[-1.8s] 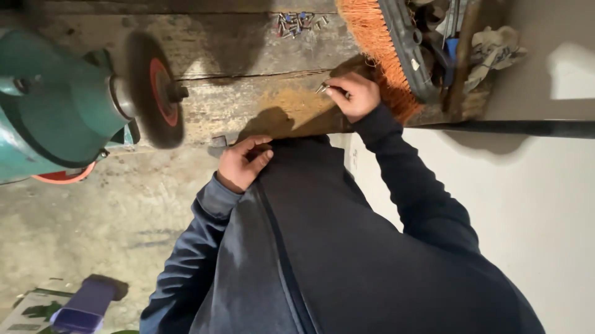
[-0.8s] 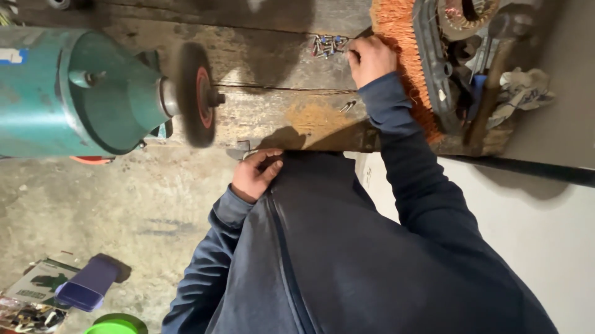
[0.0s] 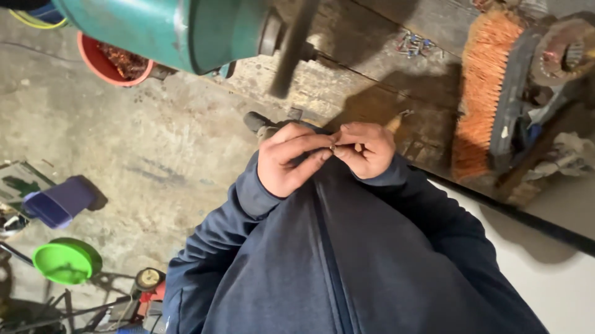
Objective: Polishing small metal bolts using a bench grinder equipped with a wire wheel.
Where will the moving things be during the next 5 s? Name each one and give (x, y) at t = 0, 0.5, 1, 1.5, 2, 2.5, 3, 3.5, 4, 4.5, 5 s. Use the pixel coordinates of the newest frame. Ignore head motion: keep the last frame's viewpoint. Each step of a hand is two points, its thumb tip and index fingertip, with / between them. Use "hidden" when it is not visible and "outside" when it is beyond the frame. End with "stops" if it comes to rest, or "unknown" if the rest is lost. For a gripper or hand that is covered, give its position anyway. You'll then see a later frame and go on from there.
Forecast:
small metal bolt: (333, 147) (283, 133) (269, 100) (270, 97) (271, 97) (270, 99) (270, 97) (271, 97) (274, 94) (270, 94) (297, 132)
left hand: (324, 154)/(330, 142) (278, 141)/(276, 131) (268, 112)/(260, 106) (268, 107)/(260, 103) (269, 108)/(263, 105) (267, 110)/(262, 106) (265, 113)/(267, 105) (265, 114)/(265, 106) (270, 111)/(275, 102) (266, 110)/(270, 101) (291, 141)/(292, 124)
right hand: (335, 146)/(347, 128) (285, 133)/(283, 131) (274, 102)/(272, 105) (275, 102)/(269, 96) (277, 97)/(276, 102) (275, 102)/(275, 106) (278, 101)/(277, 100) (279, 102)/(276, 102) (279, 101)/(278, 102) (275, 100)/(273, 100) (296, 132)/(298, 127)

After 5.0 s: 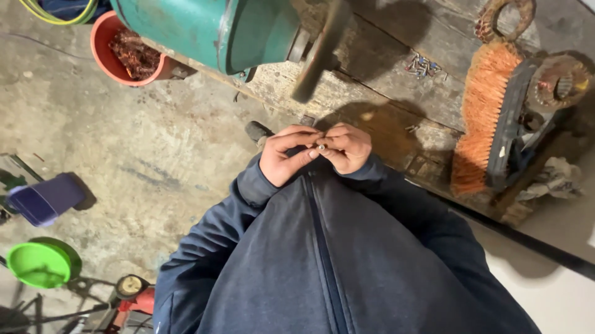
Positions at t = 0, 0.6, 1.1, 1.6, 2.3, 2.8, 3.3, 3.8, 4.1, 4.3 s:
small metal bolt: (321, 147) (420, 129) hidden hidden hidden hidden hidden hidden hidden hidden
small metal bolt: hidden (449, 82) (444, 87) (434, 126) hidden hidden hidden hidden hidden hidden
small metal bolt: hidden hidden hidden hidden (425, 78) (414, 98) (333, 124) (320, 122) (318, 115) (317, 113)
left hand: (314, 154)/(318, 138) (346, 165)/(351, 156) (347, 162)/(350, 153) (346, 156)/(350, 148) (346, 157)/(350, 149) (344, 153)/(348, 144) (330, 125)/(335, 127) (314, 125)/(311, 112) (312, 119)/(314, 113) (310, 118)/(313, 112)
right hand: (319, 146)/(323, 142) (422, 133)/(424, 128) (437, 92)/(445, 89) (434, 121)/(438, 119) (424, 85)/(426, 81) (411, 100)/(413, 94) (337, 130)/(340, 122) (328, 129)/(331, 121) (326, 119)/(330, 114) (325, 117)/(329, 113)

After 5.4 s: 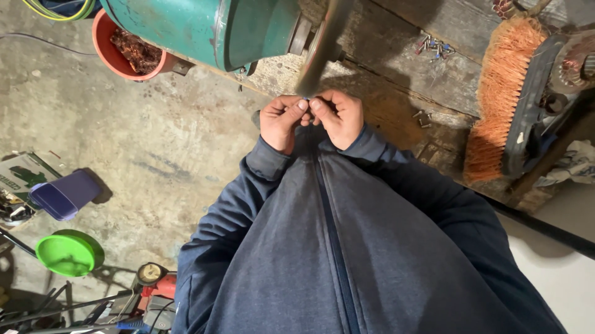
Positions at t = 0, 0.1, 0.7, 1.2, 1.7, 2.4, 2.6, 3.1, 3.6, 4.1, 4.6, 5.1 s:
small metal bolt: (308, 100) (308, 99) (310, 100) (311, 99) (310, 99) (310, 98) (309, 97) (307, 98) (331, 102) (443, 96) (437, 98) (431, 99)
small metal bolt: hidden hidden hidden hidden hidden hidden hidden hidden hidden hidden (345, 129) (301, 111)
left hand: (301, 104)/(306, 102) (301, 103)/(305, 103) (303, 103)/(307, 103) (303, 102)/(309, 105) (303, 103)/(309, 108) (302, 102)/(307, 104) (300, 101)/(295, 96) (300, 103)/(297, 98) (295, 120)/(297, 116) (338, 105)/(340, 93) (342, 137)/(342, 131) (295, 118)/(297, 111)
right hand: (315, 101)/(312, 104) (315, 101)/(312, 105) (317, 96)/(312, 105) (318, 96)/(314, 106) (317, 94)/(312, 104) (318, 95)/(312, 103) (314, 94)/(298, 90) (311, 99)/(291, 95) (341, 106)/(332, 107) (443, 99)/(451, 98) (374, 130)/(377, 118) (303, 119)/(303, 117)

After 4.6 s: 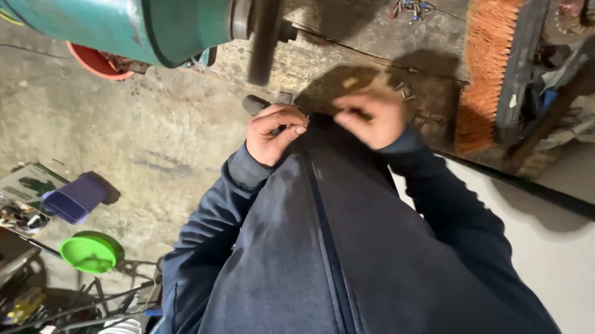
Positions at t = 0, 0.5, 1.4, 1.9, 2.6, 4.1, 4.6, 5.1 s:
small metal bolt: (306, 121) (260, 108) (261, 94) (260, 92) (267, 112) hidden (425, 70) (425, 70)
small metal bolt: hidden hidden hidden hidden hidden (418, 28) (416, 28) (298, 112)
left hand: (303, 129)/(302, 123) (257, 114)/(258, 106) (257, 96)/(263, 96) (256, 95)/(264, 93) (267, 128)/(264, 114) (308, 138)/(309, 129) (307, 140)/(309, 131) (294, 120)/(294, 102)
right hand: (340, 115)/(341, 102) (266, 114)/(266, 111) (268, 95)/(265, 96) (267, 93)/(268, 95) (273, 113)/(280, 109) (421, 30)/(424, 23) (417, 31)/(420, 26) (308, 108)/(307, 104)

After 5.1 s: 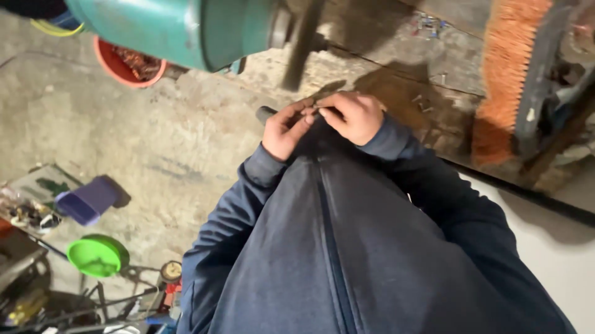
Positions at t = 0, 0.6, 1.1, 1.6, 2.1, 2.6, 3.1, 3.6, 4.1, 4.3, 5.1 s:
small metal bolt: (314, 110) (300, 100) (299, 96) (298, 98) (300, 97) (300, 97) (301, 98) (301, 97) (298, 100) (299, 102) (293, 98)
left hand: (310, 119)/(311, 102) (297, 108)/(300, 100) (296, 102)/(300, 97) (293, 102)/(297, 98) (292, 101)/(297, 97) (293, 102)/(296, 98) (292, 102)/(296, 99) (293, 103)/(297, 101) (290, 105)/(295, 105) (292, 106)/(292, 102) (288, 100)/(291, 103)
right hand: (325, 107)/(325, 102) (304, 103)/(304, 95) (304, 98)/(308, 94) (305, 98)/(304, 99) (306, 96)/(304, 101) (307, 94)/(303, 102) (307, 93)/(302, 101) (308, 92)/(303, 102) (306, 100)/(300, 110) (299, 106)/(290, 103) (293, 101)/(291, 102)

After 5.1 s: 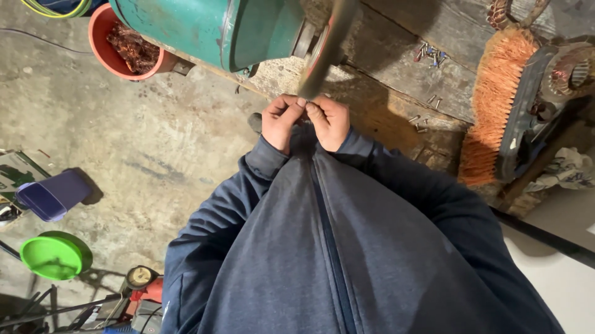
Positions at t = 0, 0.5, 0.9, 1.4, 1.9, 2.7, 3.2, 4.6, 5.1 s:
small metal bolt: (306, 101) (305, 110) (314, 140) (305, 121) (307, 97) (308, 99) (306, 99) (316, 129) (313, 98)
left hand: (300, 102)/(303, 106) (298, 114)/(302, 113) (309, 138)/(311, 128) (300, 124)/(303, 116) (298, 99)/(306, 100) (302, 99)/(305, 102) (297, 99)/(301, 102) (306, 136)/(311, 125) (306, 103)/(310, 101)
right hand: (307, 103)/(304, 104) (306, 113)/(306, 108) (312, 135)/(313, 129) (308, 127)/(311, 122) (310, 103)/(307, 102) (310, 104)/(305, 102) (309, 103)/(303, 100) (323, 131)/(326, 124) (320, 100)/(320, 98)

